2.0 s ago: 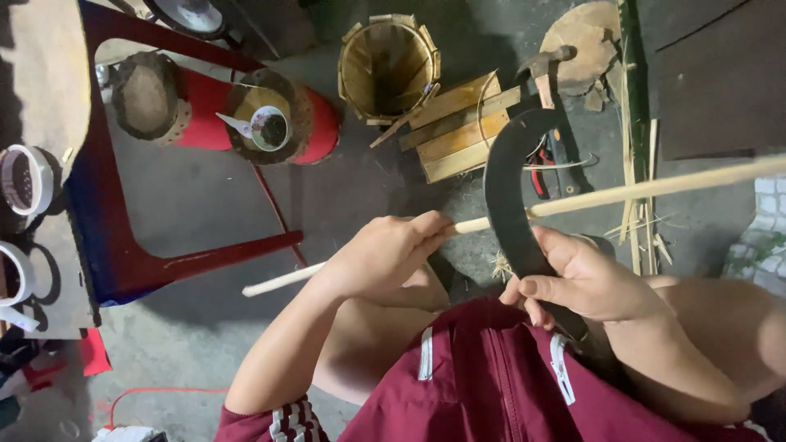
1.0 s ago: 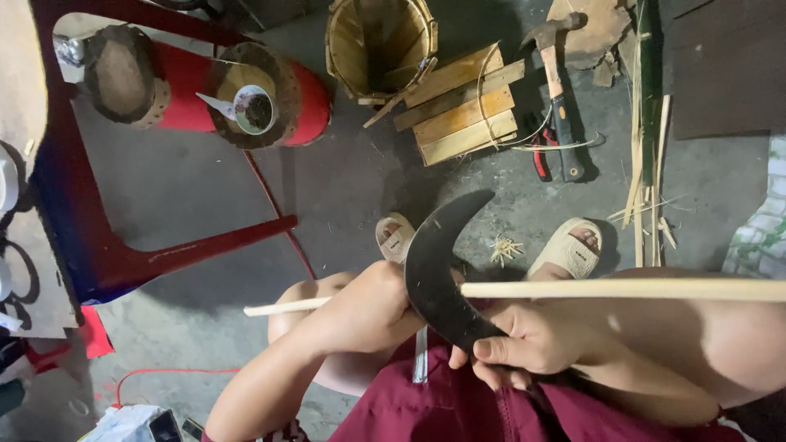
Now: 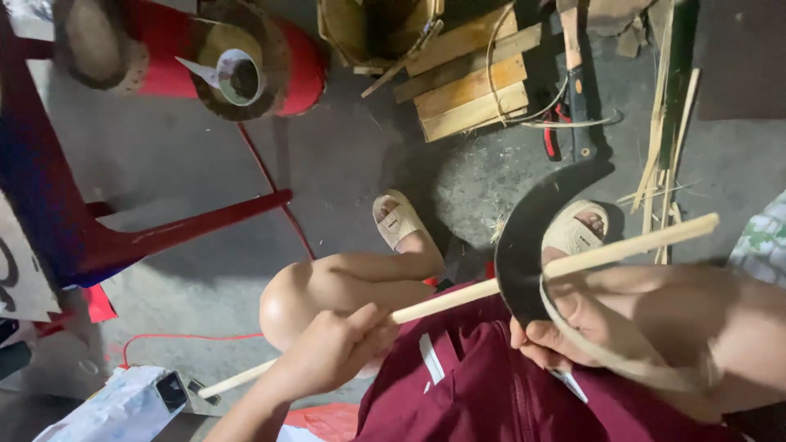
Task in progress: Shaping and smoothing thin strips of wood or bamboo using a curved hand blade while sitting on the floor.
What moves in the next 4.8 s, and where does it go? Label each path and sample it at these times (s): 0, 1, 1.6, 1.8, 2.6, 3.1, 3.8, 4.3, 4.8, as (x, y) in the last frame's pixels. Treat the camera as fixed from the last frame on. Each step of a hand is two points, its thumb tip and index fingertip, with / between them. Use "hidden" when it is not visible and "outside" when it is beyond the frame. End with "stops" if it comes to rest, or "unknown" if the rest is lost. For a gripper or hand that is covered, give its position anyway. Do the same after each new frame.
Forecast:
curved black billhook knife: (519, 289) (460, 305) (455, 308) (452, 313) (432, 340) (438, 340) (509, 291) (525, 281) (570, 260)
long thin bamboo strip: (461, 296) (510, 286) (513, 285) (511, 292) (493, 324) (486, 323) (449, 311) (449, 300) (358, 322)
left hand: (385, 335)/(381, 336) (438, 315)/(444, 308) (440, 317)/(438, 312) (439, 322)/(441, 316) (412, 342)/(423, 331) (402, 346)/(418, 330) (390, 341)/(381, 341) (400, 319)/(413, 300) (366, 334)/(369, 323)
right hand: (532, 331)/(522, 340) (485, 347)/(485, 362) (480, 348)/(481, 363) (481, 355)/(481, 371) (473, 378)/(481, 389) (492, 367)/(494, 382) (524, 330)/(523, 358) (536, 320)/(528, 338) (566, 303)/(541, 259)

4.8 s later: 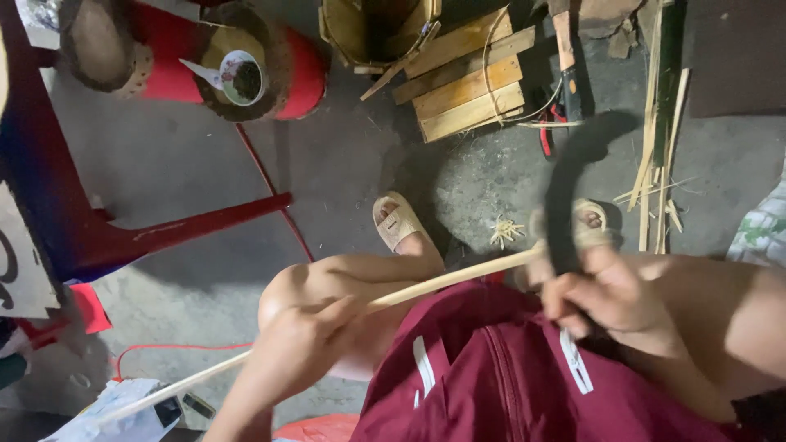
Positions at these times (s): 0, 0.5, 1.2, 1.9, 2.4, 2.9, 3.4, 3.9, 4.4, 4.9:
curved black billhook knife: (562, 246) (533, 222) (535, 223) (458, 281) (415, 331) (478, 286) (430, 321) (493, 296) (437, 309) (439, 319)
long thin bamboo strip: (356, 312) (289, 277) (466, 222) (511, 251) (488, 301) (477, 295) (515, 306) (443, 329) (437, 315) (403, 340)
left hand: (364, 323)/(367, 313) (312, 266)/(321, 255) (427, 235)/(437, 229) (442, 291)/(464, 267) (413, 344)/(417, 336) (410, 335)/(419, 315) (429, 328)/(437, 313) (397, 365)/(405, 355) (435, 335)/(446, 326) (411, 353)/(427, 336)
right hand: (560, 288)/(534, 246) (521, 194)/(520, 229) (536, 235)/(526, 177) (486, 318)/(452, 261) (454, 366)/(419, 295) (499, 334)/(485, 247) (471, 364)/(439, 282) (549, 331)/(526, 283) (502, 328)/(498, 340) (478, 356)/(455, 295)

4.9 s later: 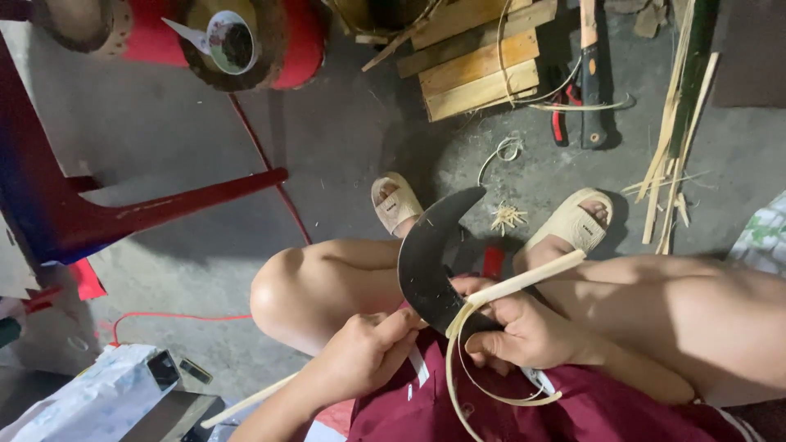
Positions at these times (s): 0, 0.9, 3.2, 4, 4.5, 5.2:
curved black billhook knife: (437, 304) (540, 239) (741, 351) (746, 374) (731, 373) (701, 220)
long thin bamboo strip: (399, 325) (342, 294) (535, 230) (537, 231) (525, 231) (565, 246)
left hand: (407, 339)/(424, 323) (383, 274)/(384, 266) (243, 267)/(256, 245) (243, 259)/(254, 233) (241, 254)/(251, 228) (430, 312)/(444, 276)
right hand: (476, 344)/(455, 280) (529, 253)/(528, 288) (695, 238)/(661, 261) (485, 273)/(444, 258) (660, 258)/(603, 200) (698, 249)/(684, 146)

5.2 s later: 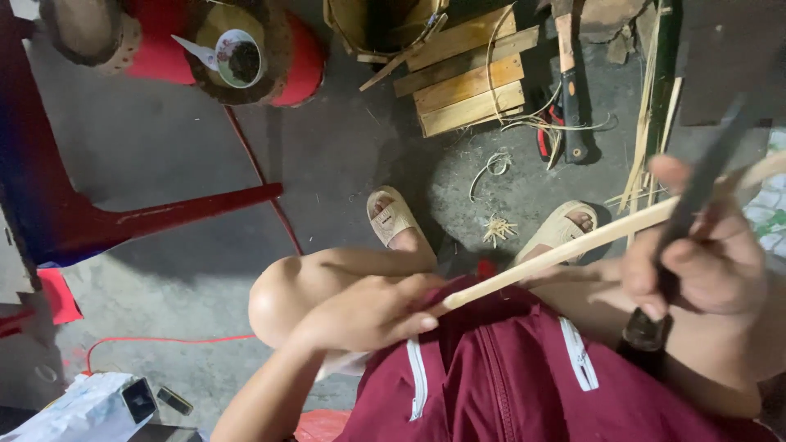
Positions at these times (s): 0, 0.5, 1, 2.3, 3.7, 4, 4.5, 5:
curved black billhook knife: (678, 227) (660, 215) (630, 219) (435, 311) (464, 291) (486, 268) (550, 255) (509, 256)
long thin bamboo strip: (559, 254) (564, 245) (548, 209) (496, 280) (395, 347) (316, 376) (345, 315) (480, 257)
left hand: (432, 321)/(444, 287) (454, 299)/(461, 296) (437, 279)/(449, 272) (419, 320)/(432, 301) (357, 376)/(358, 370) (329, 384)/(327, 377) (347, 325)/(348, 329) (433, 289)/(433, 293)
right hand: (677, 253)/(660, 163) (654, 257)/(631, 168) (617, 269)/(589, 170) (468, 349)/(440, 259) (504, 341)/(491, 262) (533, 328)/(526, 276) (551, 283)/(531, 255) (516, 287)/(498, 214)

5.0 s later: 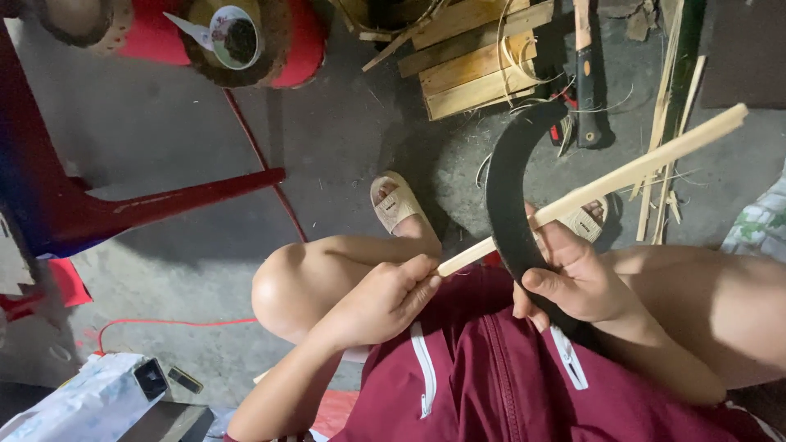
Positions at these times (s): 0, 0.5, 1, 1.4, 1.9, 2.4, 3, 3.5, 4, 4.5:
curved black billhook knife: (516, 246) (457, 272) (499, 253) (494, 256) (464, 266) (460, 269) (448, 279) (447, 286) (445, 289) (441, 295)
long thin bamboo strip: (485, 247) (522, 236) (545, 222) (545, 224) (544, 225) (538, 231) (536, 242) (535, 250) (535, 255) (538, 262)
left hand: (436, 280)/(436, 283) (449, 283)/(453, 288) (438, 284)/(441, 283) (439, 285)/(435, 287) (458, 279)/(458, 282) (442, 277)/(447, 283) (432, 285)/(444, 282) (439, 294)/(462, 278) (442, 314)/(482, 280) (455, 346)/(481, 298)
right hand: (523, 278)/(505, 202) (477, 307)/(455, 223) (516, 291)/(497, 205) (517, 291)/(490, 206) (492, 305)/(455, 237) (487, 307)/(464, 221) (483, 323)/(468, 226) (482, 329)/(458, 230) (485, 336)/(464, 312) (479, 341)/(445, 249)

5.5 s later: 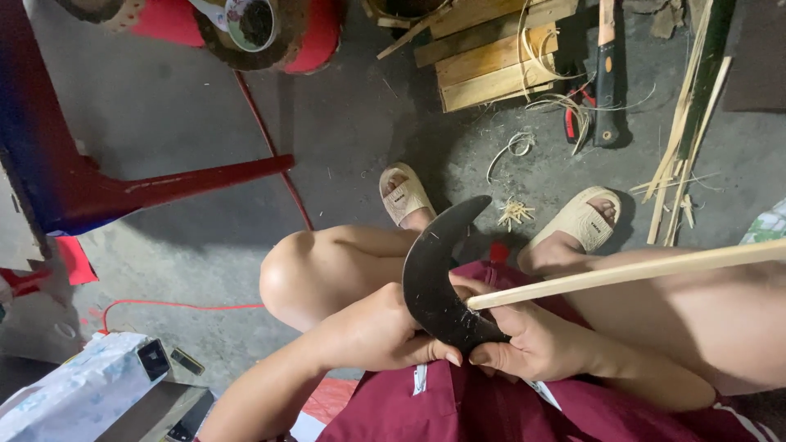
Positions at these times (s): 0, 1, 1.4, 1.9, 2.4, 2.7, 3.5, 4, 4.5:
curved black billhook knife: (442, 314) (449, 305) (493, 292) (449, 306) (448, 311) (455, 306) (537, 244) (520, 184) (585, 200)
long thin bamboo strip: (528, 292) (527, 285) (452, 302) (508, 296) (454, 311) (420, 326) (321, 329) (426, 242) (206, 93)
left hand: (461, 361)/(463, 331) (439, 320)/(442, 314) (420, 324)/(420, 320) (440, 308)/(446, 297) (427, 334)/(435, 317) (411, 342)/(409, 332) (334, 336)/(332, 337) (364, 242)/(369, 229) (274, 102)/(265, 89)
right hand: (475, 359)/(448, 280) (485, 350)/(468, 270) (516, 341)/(499, 252) (488, 355)/(469, 269) (490, 361)/(470, 294) (505, 355)/(488, 284) (542, 263)/(524, 233) (507, 192)/(513, 196) (579, 201)/(552, 183)

